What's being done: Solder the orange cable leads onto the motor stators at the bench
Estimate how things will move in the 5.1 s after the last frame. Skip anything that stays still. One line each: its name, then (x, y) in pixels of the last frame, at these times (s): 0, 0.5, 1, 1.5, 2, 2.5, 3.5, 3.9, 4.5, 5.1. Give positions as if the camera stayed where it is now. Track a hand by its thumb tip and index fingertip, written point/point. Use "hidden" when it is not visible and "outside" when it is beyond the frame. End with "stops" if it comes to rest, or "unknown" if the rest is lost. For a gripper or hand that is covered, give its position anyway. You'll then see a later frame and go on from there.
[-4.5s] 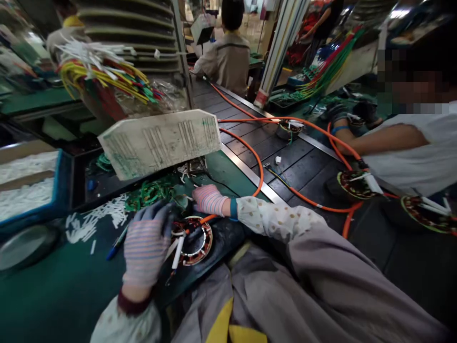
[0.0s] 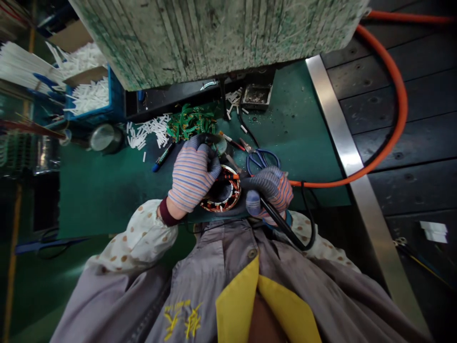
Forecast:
black corded soldering iron: (250, 186) (238, 161) (247, 179) (242, 189) (233, 164) (241, 189) (232, 161) (230, 163) (240, 185) (243, 184)
right hand: (248, 191)/(239, 185) (231, 160)/(226, 150) (234, 178)/(228, 167) (234, 195)/(228, 188) (224, 159)/(219, 149) (234, 192)/(226, 188) (225, 157)/(221, 148) (225, 160)/(222, 150) (232, 190)/(227, 185) (235, 189)/(229, 184)

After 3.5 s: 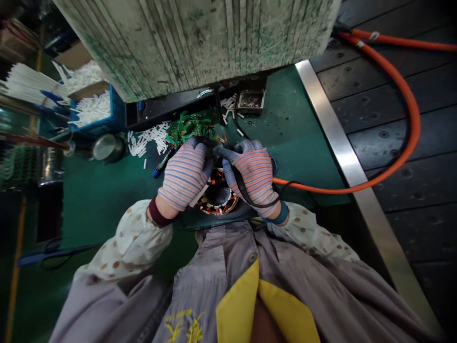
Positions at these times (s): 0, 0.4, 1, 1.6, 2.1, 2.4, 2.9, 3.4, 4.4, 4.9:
motor stator with orange cable: (218, 193) (217, 193) (215, 194) (217, 193) (216, 192) (216, 192) (216, 192) (215, 196) (211, 193) (230, 203)
black corded soldering iron: (230, 164) (228, 166) (238, 187) (240, 186) (239, 185) (239, 186) (242, 178) (246, 149) (252, 105) (252, 105)
blue marker pen: (162, 165) (162, 165) (162, 165) (162, 165) (162, 165) (162, 165) (162, 165) (162, 165) (164, 157) (198, 190)
left hand: (207, 159)/(205, 157) (208, 157)/(207, 156) (208, 157)/(206, 157) (209, 156)/(206, 157) (209, 157)/(207, 159) (206, 158)/(205, 158) (207, 156)/(205, 156) (205, 156)/(205, 156) (164, 166)/(161, 156) (190, 194)/(201, 185)
right hand: (222, 161)/(218, 152) (223, 163)/(219, 154) (230, 192)/(225, 187) (233, 192)/(227, 186) (232, 191)/(225, 187) (232, 193)/(225, 187) (241, 185)/(232, 180) unknown

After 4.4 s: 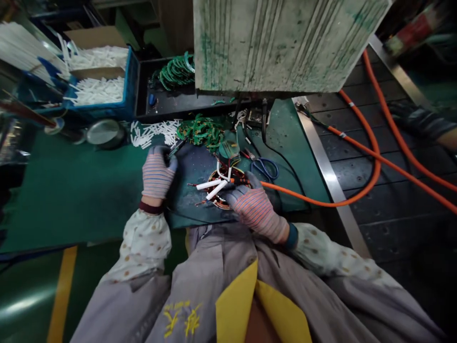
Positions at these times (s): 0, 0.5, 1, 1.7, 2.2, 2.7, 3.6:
motor stator with orange cable: (226, 188) (239, 200) (330, 159) (410, 165) stops
blue marker pen: (174, 152) (205, 188) (187, 165) (187, 165) hidden hidden hidden
left hand: (173, 160)/(170, 151) (200, 189)/(210, 182) (166, 154)/(163, 149) (150, 151)/(150, 147) (205, 131)/(203, 129) (208, 116)/(209, 119) (211, 142)/(222, 142)
right hand: (231, 203)/(224, 200) (245, 211)/(234, 211) (309, 164)/(315, 168) (331, 153)/(327, 155) (320, 157)/(318, 159) (318, 156)/(315, 157) (314, 154)/(311, 154)

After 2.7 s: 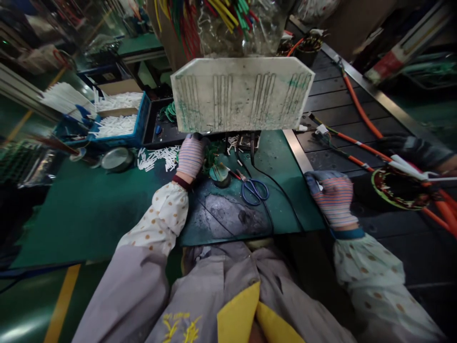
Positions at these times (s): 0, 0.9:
left hand: (203, 143)/(204, 144) (204, 165)/(215, 164)

